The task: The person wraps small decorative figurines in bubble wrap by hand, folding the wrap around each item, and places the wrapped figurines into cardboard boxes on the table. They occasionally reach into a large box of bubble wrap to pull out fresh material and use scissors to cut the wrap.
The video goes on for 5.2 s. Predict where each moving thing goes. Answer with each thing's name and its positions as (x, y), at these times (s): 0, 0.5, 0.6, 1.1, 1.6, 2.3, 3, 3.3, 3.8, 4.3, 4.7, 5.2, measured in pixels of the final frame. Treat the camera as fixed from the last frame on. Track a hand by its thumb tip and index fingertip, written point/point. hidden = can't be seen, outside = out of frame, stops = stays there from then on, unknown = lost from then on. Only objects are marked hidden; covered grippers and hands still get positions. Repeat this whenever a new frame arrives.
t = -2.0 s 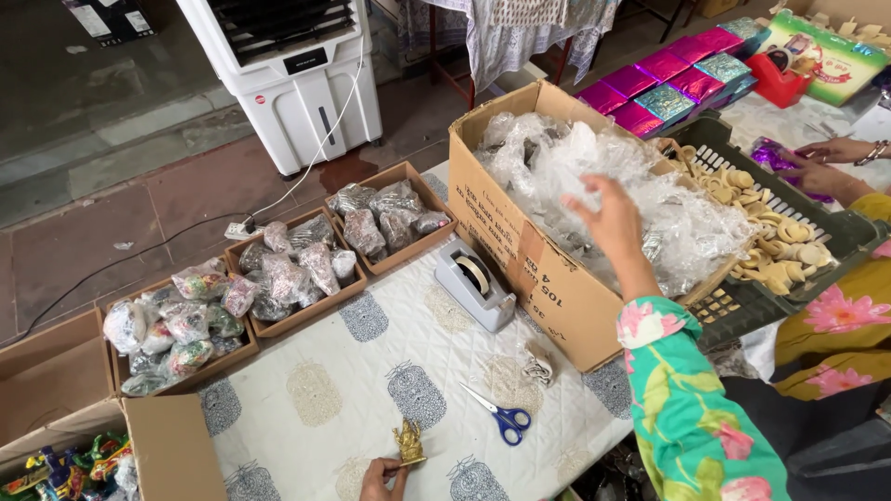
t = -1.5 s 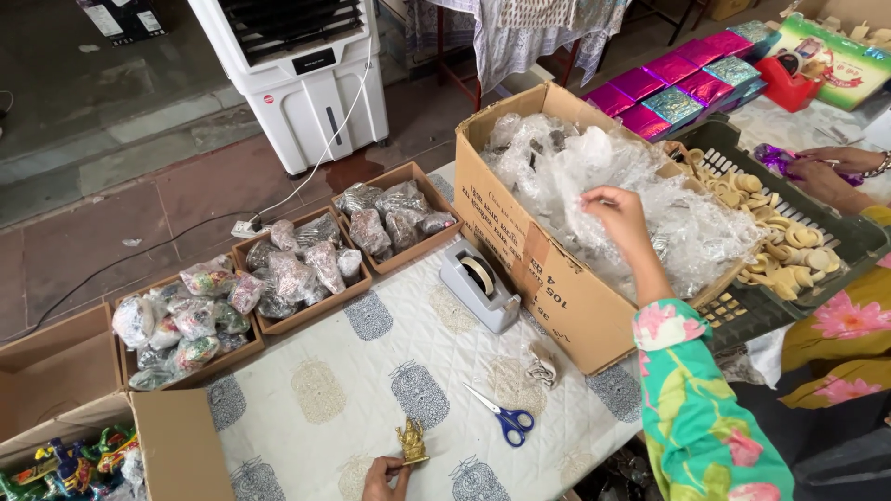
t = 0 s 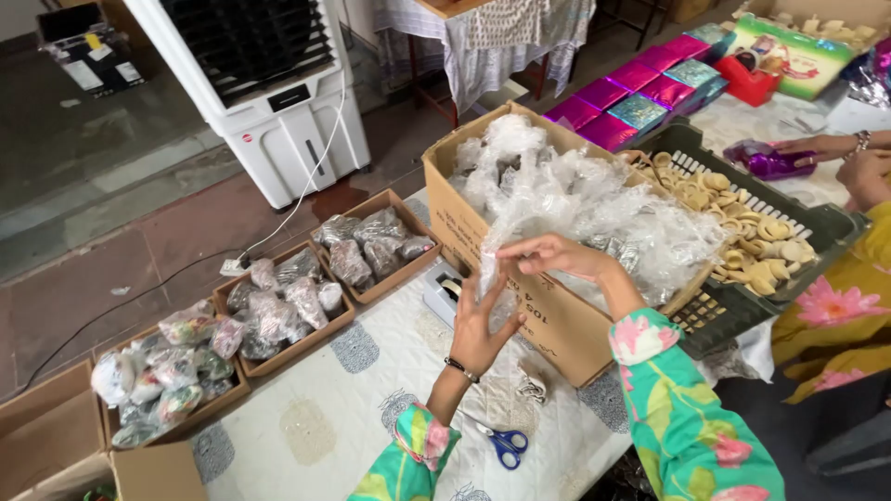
clear bubble wrap sheet: (501, 248) (519, 257) (515, 270) (471, 333) (468, 328) (459, 387) (388, 498) outside outside outside outside outside
crumpled clump of bubble wrap: (543, 188) (559, 180) (556, 180) (516, 168) (516, 192) (549, 191) (534, 205) (534, 205) hidden hidden hidden hidden
left hand: (522, 319)/(504, 280) (497, 327)/(499, 319) (488, 344)/(491, 336) (445, 415)/(447, 406) (455, 418)/(453, 398) (413, 447)/(413, 423) outside outside outside outside outside outside
right hand: (523, 265)/(503, 254) (542, 214)/(534, 202) (544, 217)/(536, 202) (543, 217)/(544, 201) (527, 230)/(518, 222) (575, 210)/(569, 198) (532, 260)/(523, 250) (536, 232)/(523, 225) outside/(387, 475) (419, 476)/(423, 481) (426, 485)/(416, 479) outside

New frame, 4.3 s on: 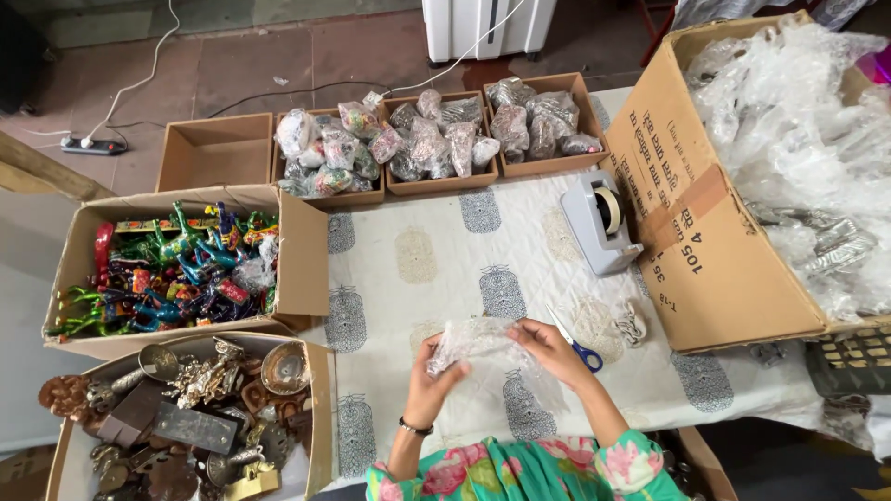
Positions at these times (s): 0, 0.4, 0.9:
left hand: (462, 368)/(450, 339) (423, 349)/(424, 341) (449, 344)/(446, 339)
right hand: (511, 335)/(509, 342) (511, 347)/(503, 338) (502, 376)/(486, 346)

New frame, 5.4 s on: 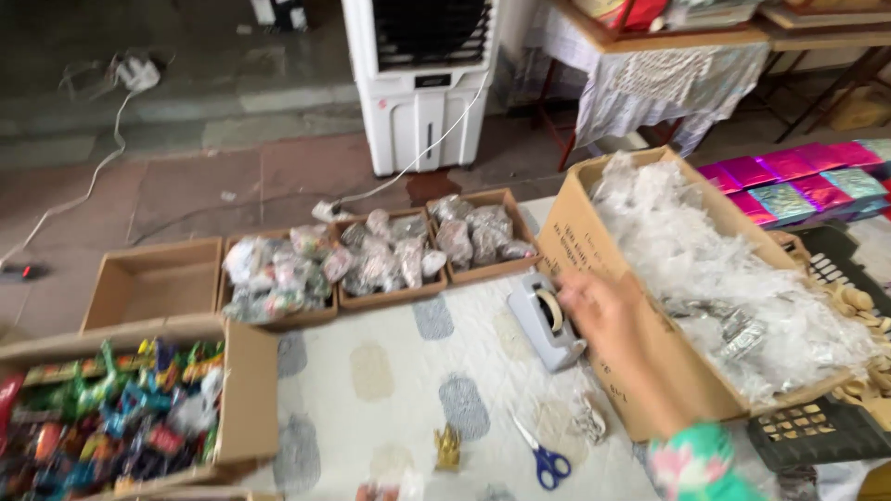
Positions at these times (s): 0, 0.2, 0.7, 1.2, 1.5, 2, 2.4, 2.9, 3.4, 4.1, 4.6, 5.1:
clear bubble wrap sheet: (401, 488) outside outside outside (436, 499) outside outside (484, 498) outside (444, 479) (443, 491) (441, 490)
left hand: (396, 475)/(386, 461) (419, 480)/(408, 462) (419, 475)/(414, 464) (404, 465)/(397, 464) (423, 469)/(418, 466) (413, 498)/outside (357, 489)/(366, 476) outside/(445, 493) (375, 494)/(383, 498) (392, 485)/(373, 456) outside/(370, 480) outside/(395, 479)
right hand: (564, 304)/(566, 297) (425, 497)/(431, 431) (468, 481)/(467, 461) (466, 480)/(475, 441) (440, 488)/(434, 445) (471, 474)/(457, 462) (505, 452)/(494, 437) (502, 447)/(491, 434) (501, 445)/(500, 422) (487, 457)/(487, 453) (510, 472)/(515, 447) (530, 468)/(522, 457)

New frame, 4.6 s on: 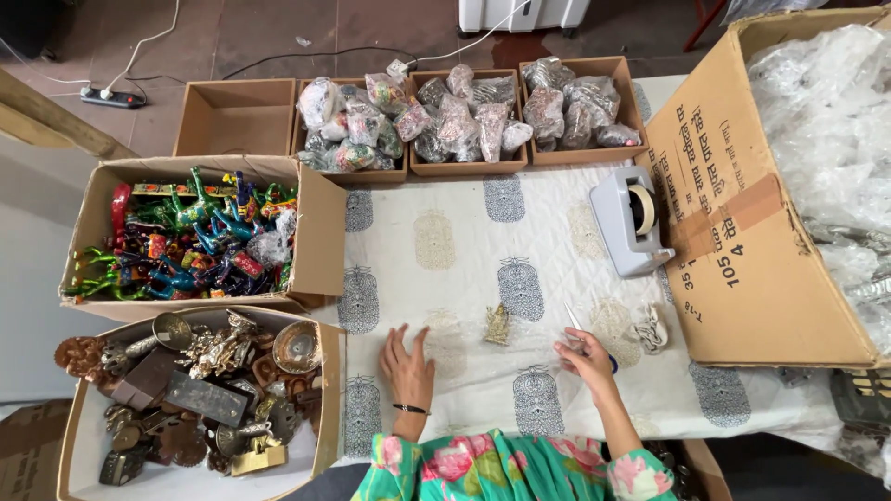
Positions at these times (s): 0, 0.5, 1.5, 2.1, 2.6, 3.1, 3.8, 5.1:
clear bubble wrap sheet: (490, 351) (490, 349) (496, 351) (496, 352) (494, 360) (494, 362) (499, 369) (498, 378)
left hand: (436, 362)/(426, 327) (472, 379)/(449, 331) (473, 385)/(451, 331) (455, 355)/(442, 330) (521, 353)/(516, 324) (520, 347)/(506, 341) (515, 345)/(505, 339) (518, 367)/(513, 337)
right hand: (558, 348)/(567, 328) (580, 348)/(574, 337) (543, 352)/(550, 324) (557, 344)/(579, 338) (536, 347)/(548, 341) (537, 349)/(550, 342) (544, 355)/(545, 351) (537, 343)/(541, 342)

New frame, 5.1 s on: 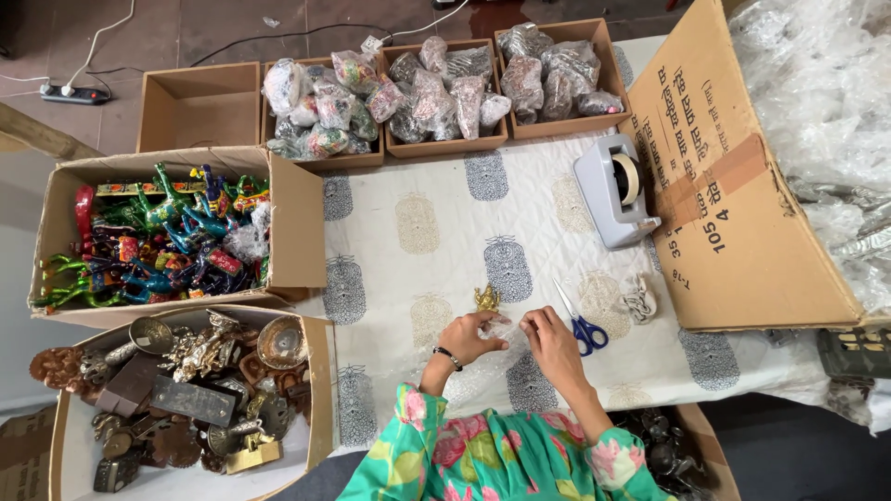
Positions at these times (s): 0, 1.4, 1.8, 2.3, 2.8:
clear bubble wrap sheet: (487, 362) (437, 334) (435, 322) (439, 326) (447, 330)
blue-handled scissors: (581, 326) (571, 374) (548, 382) (538, 376) (534, 377)
left hand: (507, 349)/(500, 319) (494, 315)/(478, 295) (496, 316)/(481, 299) (494, 320)/(483, 299) (493, 329)/(493, 302)
right hand: (523, 324)/(527, 322) (576, 397)/(582, 383) (549, 405)/(556, 390) (538, 397)/(551, 390) (533, 398)/(544, 391)

